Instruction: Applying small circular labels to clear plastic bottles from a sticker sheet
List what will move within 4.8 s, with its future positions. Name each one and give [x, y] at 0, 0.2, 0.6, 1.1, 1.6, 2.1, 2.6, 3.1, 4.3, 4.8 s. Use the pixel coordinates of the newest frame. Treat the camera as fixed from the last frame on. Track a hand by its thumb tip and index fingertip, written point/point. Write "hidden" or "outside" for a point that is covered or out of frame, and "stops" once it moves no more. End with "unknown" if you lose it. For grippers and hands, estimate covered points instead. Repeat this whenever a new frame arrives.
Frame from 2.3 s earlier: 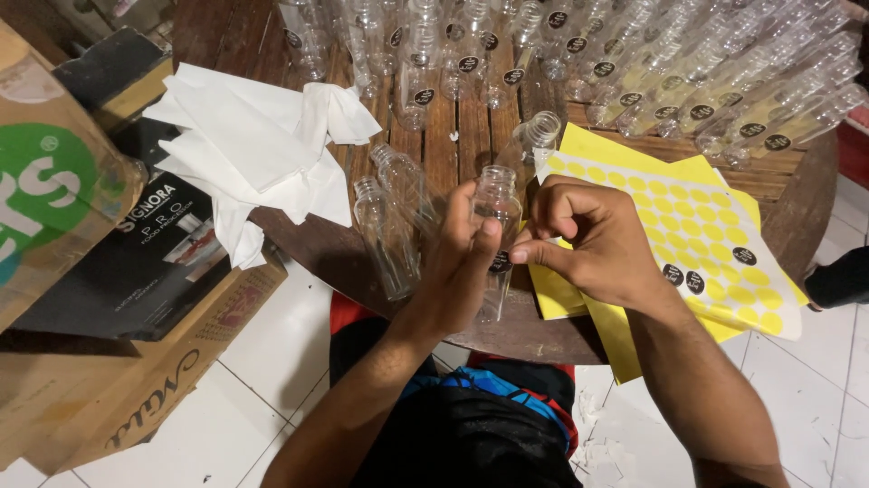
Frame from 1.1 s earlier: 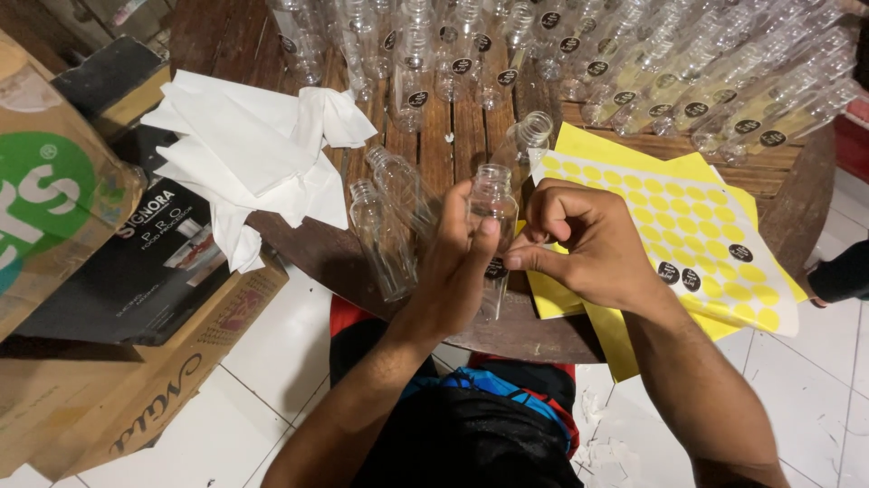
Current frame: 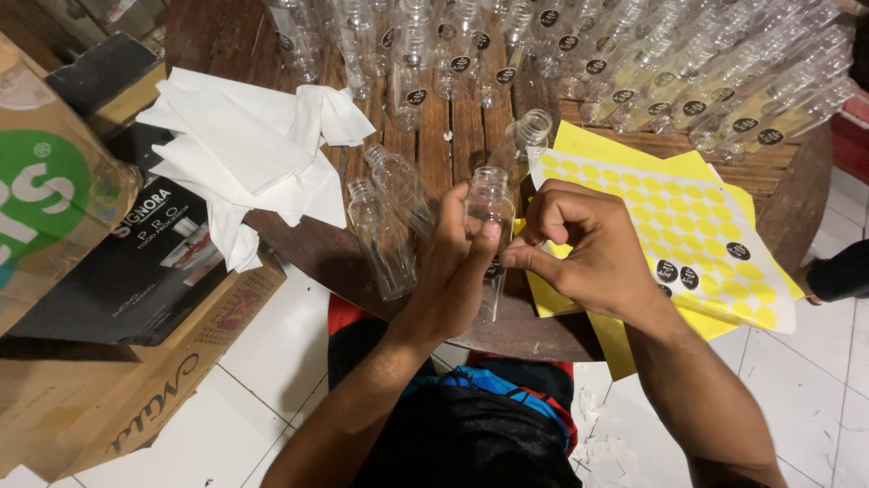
clear plastic bottle: [487, 239] [487, 238] [488, 240] [489, 241] [487, 246] [485, 247] [434, 243] [354, 212] [350, 167] [368, 173]
clear plastic bottle: [411, 77] [411, 77] [411, 77] [411, 77] [411, 77] [411, 77] [411, 77] [395, 67] [412, 137] [423, 163]
round black sticker: [494, 266] [494, 267] [496, 270] [499, 271] [494, 266] [492, 266] [437, 261] [356, 224] [347, 179] [367, 187]
left hand: [498, 224]/[483, 184] [501, 233]/[482, 188] [506, 239]/[486, 190] [511, 244]/[484, 188] [500, 262]/[478, 196] [492, 269]/[473, 197] [437, 239]/[425, 176] [351, 200]/[345, 138] [332, 136]/[339, 87] [356, 143]/[366, 97]
right hand: [504, 252]/[566, 252] [505, 252]/[569, 261] [503, 254]/[569, 266] [504, 252]/[569, 271] [506, 255]/[568, 268] [512, 249]/[565, 257] [531, 212]/[562, 206] [425, 32]/outside [408, 57]/[387, 54] [421, 95]/[395, 85]

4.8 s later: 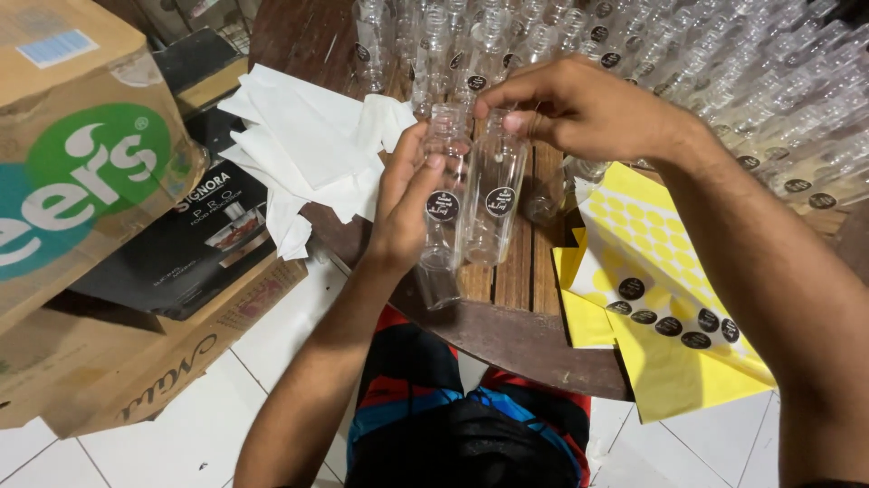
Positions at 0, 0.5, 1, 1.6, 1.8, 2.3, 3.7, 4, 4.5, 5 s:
clear plastic bottle: [444, 192] [443, 193] [427, 191] [418, 192] [423, 194] [454, 197] [492, 234] [489, 242] [514, 283] [573, 70]
clear plastic bottle: [497, 190] [496, 190] [498, 111] [474, 84] stops
round black sticker: [441, 206] [440, 208] [423, 205] [414, 206] [420, 208] [458, 212] [501, 253] [491, 257] [511, 306] [562, 93]
left hand: [440, 165]/[453, 124] [438, 167]/[447, 120] [419, 168]/[429, 115] [408, 171]/[418, 122] [415, 171]/[428, 125] [455, 171]/[457, 129] [510, 217]/[504, 165] [502, 205]/[510, 170] [543, 277]/[538, 207] [410, 244]/[387, 198]
right hand: [506, 128]/[481, 116] [506, 129]/[480, 118] [527, 45]/[504, 40] [498, 66]/[475, 41] [497, 71]/[471, 34] [466, 206]/[488, 75] [480, 274]/[496, 160] [478, 286]/[502, 166] [547, 240]/[528, 174] [619, 16]/outside

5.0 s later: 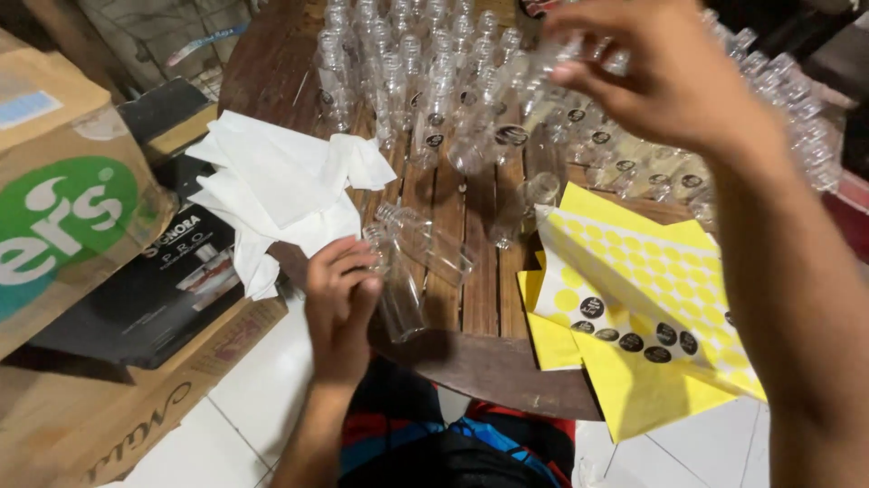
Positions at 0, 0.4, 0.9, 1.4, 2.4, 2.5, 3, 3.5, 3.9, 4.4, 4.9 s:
clear plastic bottle: [519, 115] [479, 137] stops
clear plastic bottle: [395, 286] [395, 286] [395, 286] [402, 276] [413, 308] [409, 299] [525, 323] [518, 329] [519, 337] [554, 323] [605, 303]
round black sticker: [511, 136] [480, 152] [470, 160] stops
round black sticker: [592, 308] [592, 308] [592, 308] [592, 308] [592, 308] [592, 308] [592, 308] [592, 308] [592, 308] [592, 308] [611, 314]
left hand: [378, 284]/[357, 239] [366, 281]/[345, 252] [368, 288]/[357, 280] [381, 285]/[363, 260] [406, 324]/[391, 283] [407, 330]/[409, 330] [492, 344]/[512, 286] [499, 340]/[517, 302] [521, 351]/[521, 328] [577, 359]/[555, 322] [618, 328]/[604, 317]
right hand: [553, 69]/[542, 39] [492, 100]/[475, 82] [479, 123]/[467, 85] [585, 225]/[574, 189] [564, 215]/[559, 165] [567, 220]/[562, 171] [516, 328]/[512, 251] [500, 346]/[504, 305] [510, 352]/[503, 324] [642, 318]/[644, 303] [621, 329]/[625, 301]

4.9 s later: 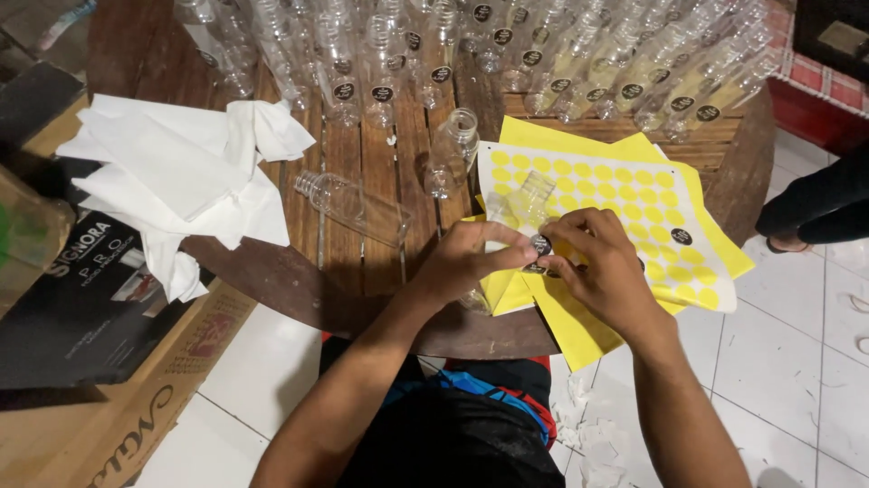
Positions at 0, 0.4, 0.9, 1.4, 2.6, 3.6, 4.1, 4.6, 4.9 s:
clear plastic bottle: [505, 237] [510, 240] [506, 243] [508, 247] [507, 246] [409, 270] [405, 266] [413, 260] [415, 256]
round black sticker: [539, 245] [546, 247] [543, 253] [548, 249] hidden hidden [457, 294] [422, 278] [426, 268]
left hand: [528, 260]/[525, 250] [533, 252]/[532, 238] [526, 253]/[531, 240] [530, 258]/[535, 240] [523, 257]/[528, 242] [392, 276]/[424, 243] [379, 265]/[424, 240] [384, 262]/[426, 239] [398, 262]/[421, 240]
right hand: [544, 260]/[545, 230] [545, 259]/[550, 229] [543, 255]/[551, 245] [551, 253]/[547, 229] [557, 251]/[538, 222] [542, 290]/[548, 277] [467, 299]/[469, 295] [430, 285]/[416, 264] [429, 272]/[433, 258]

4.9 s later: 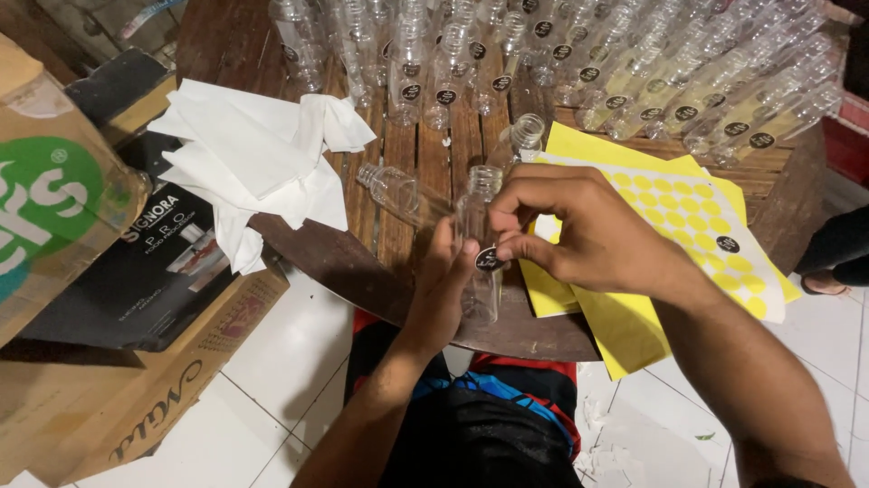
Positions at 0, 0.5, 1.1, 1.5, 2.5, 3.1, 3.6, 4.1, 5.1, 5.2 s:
clear plastic bottle: [479, 245] [467, 245] [464, 261] [472, 263] [475, 253] [475, 253] [475, 253] [475, 253] [479, 259] [480, 258]
round black sticker: [490, 258] [526, 245] [527, 249] [529, 250] [479, 262] [478, 260] [478, 262] [480, 266] stops
left hand: [471, 247]/[484, 232] [432, 238]/[476, 213] [446, 241]/[478, 209] [446, 234]/[491, 206] [456, 227]/[467, 191] [461, 228]/[463, 195] [466, 224]/[458, 194] [465, 240]/[453, 200] [475, 239]/[462, 202] [474, 244]/[461, 203]
right hand: [500, 258]/[510, 243] [543, 240]/[551, 224] [543, 246]/[552, 230] [542, 248]/[573, 234] [486, 253]/[521, 229] [484, 256]/[520, 229] [479, 260]/[513, 236] [487, 257]/[510, 241] [486, 264]/[519, 254] [486, 265]/[522, 255]

